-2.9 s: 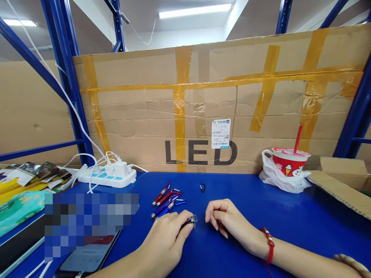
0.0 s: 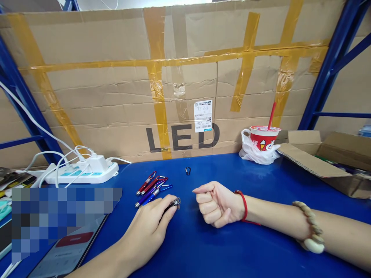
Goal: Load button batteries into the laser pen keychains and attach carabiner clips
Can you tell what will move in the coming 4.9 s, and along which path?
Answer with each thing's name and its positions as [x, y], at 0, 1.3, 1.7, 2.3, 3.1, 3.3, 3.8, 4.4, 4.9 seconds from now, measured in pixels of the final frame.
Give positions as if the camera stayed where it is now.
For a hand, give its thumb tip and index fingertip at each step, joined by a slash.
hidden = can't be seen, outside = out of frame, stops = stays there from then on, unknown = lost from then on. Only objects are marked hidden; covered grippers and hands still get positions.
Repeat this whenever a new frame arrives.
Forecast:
black laser pen keychain: [174, 203] [174, 204] [174, 206] [173, 205] [174, 205] [174, 206] [173, 208] [179, 212] [178, 215]
left hand: [176, 204]/[180, 208] [176, 206]/[180, 211] [175, 207]/[180, 209] [175, 207]/[179, 208] [175, 207]/[179, 210] [175, 208]/[180, 209] [175, 209]/[183, 209] [177, 215]/[187, 218] [176, 218]/[176, 225]
right hand: [193, 191]/[211, 196] [192, 195]/[211, 198] [192, 196]/[209, 199] [188, 197]/[204, 201] [186, 197]/[204, 200] [187, 197]/[203, 201] [175, 210]/[175, 206] [180, 213]/[187, 212] [180, 216]/[185, 221]

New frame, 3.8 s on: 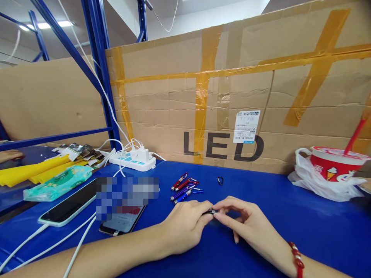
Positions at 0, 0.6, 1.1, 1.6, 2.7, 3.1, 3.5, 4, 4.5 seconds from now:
black laser pen keychain: [209, 212] [215, 218] [214, 220] [213, 221] [210, 208] [210, 210] stops
left hand: [211, 214]/[218, 217] [213, 220]/[223, 227] [212, 223]/[212, 229] [214, 223]/[218, 233] [209, 211]/[217, 212] [210, 213]/[220, 214] stops
right hand: [213, 214]/[211, 211] [218, 219]/[223, 221] [217, 221]/[220, 229] [215, 214]/[230, 252] [215, 210]/[215, 207] [216, 212]/[216, 210] stops

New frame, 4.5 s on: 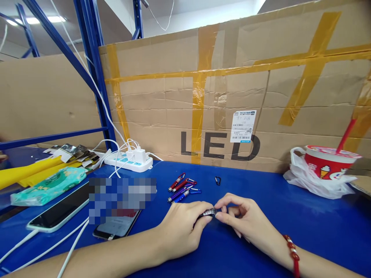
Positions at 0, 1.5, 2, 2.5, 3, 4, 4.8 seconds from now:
black laser pen keychain: [208, 213] [208, 213] [208, 214] [208, 213] [209, 217] [208, 213] [210, 221]
left hand: [209, 216]/[218, 216] [209, 217]/[218, 216] [208, 217]/[217, 219] [209, 217]/[217, 220] [209, 220]/[212, 222] [210, 214]/[216, 217] [211, 221]/[214, 226]
right hand: [213, 212]/[214, 211] [213, 212]/[214, 211] [213, 213]/[215, 212] [213, 212]/[214, 211] [211, 219]/[219, 223] [218, 214]/[218, 214] [215, 225]/[221, 226]

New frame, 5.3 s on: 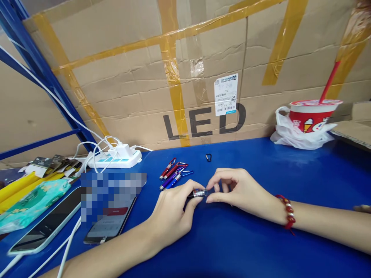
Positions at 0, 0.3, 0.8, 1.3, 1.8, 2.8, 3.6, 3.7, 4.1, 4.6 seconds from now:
black laser pen keychain: [198, 194] [199, 195] [201, 204] [202, 201] stops
left hand: [199, 196]/[206, 194] [200, 198]/[206, 195] [202, 206]/[205, 208] [203, 203]/[211, 202] [202, 202]/[210, 199] [203, 204]/[209, 206] stops
right hand: [204, 199]/[208, 192] [209, 197]/[207, 194] [207, 202]/[213, 206] [205, 205]/[214, 209] [203, 203]/[213, 211] [203, 200]/[211, 216] stops

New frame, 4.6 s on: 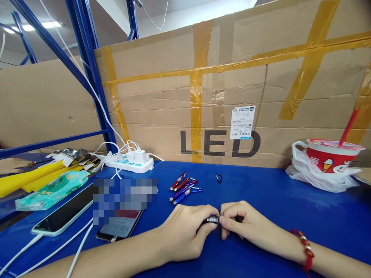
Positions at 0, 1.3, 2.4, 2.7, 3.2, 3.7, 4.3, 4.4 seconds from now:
black laser pen keychain: [212, 220] [211, 219] [212, 221] [212, 221] [209, 213] [215, 218] stops
left hand: [213, 224]/[220, 225] [214, 222]/[222, 226] [213, 224]/[222, 225] [213, 223]/[221, 224] [210, 215]/[218, 215] [212, 217]/[213, 226] [212, 216]/[215, 221] [212, 219]/[215, 224]
right hand: [213, 220]/[219, 240] [217, 219]/[218, 237] [214, 221]/[221, 242] [214, 220]/[221, 241] [217, 214]/[217, 214] [212, 212]/[223, 229] [219, 217]/[221, 217] [220, 220]/[222, 220]

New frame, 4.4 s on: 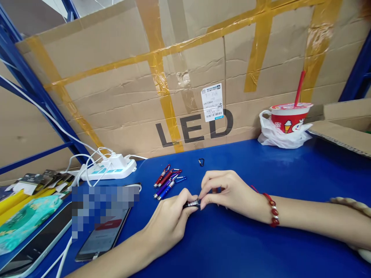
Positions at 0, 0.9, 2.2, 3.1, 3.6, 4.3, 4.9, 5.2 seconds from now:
black laser pen keychain: [192, 204] [192, 196] [189, 194] [190, 200] [190, 197] [188, 195] [191, 200] [191, 202]
left hand: [193, 205]/[196, 209] [191, 198]/[200, 197] [190, 195]/[198, 199] [191, 201]/[192, 205] [191, 198]/[200, 194] [189, 196]/[197, 194] [193, 201]/[201, 198] [192, 203]/[199, 204]
right hand: [198, 204]/[202, 203] [193, 194]/[201, 205] [194, 197]/[199, 195] [195, 198]/[200, 200] [194, 198]/[200, 202] [194, 197]/[196, 194] [196, 198]/[201, 201] [196, 199]/[202, 202]

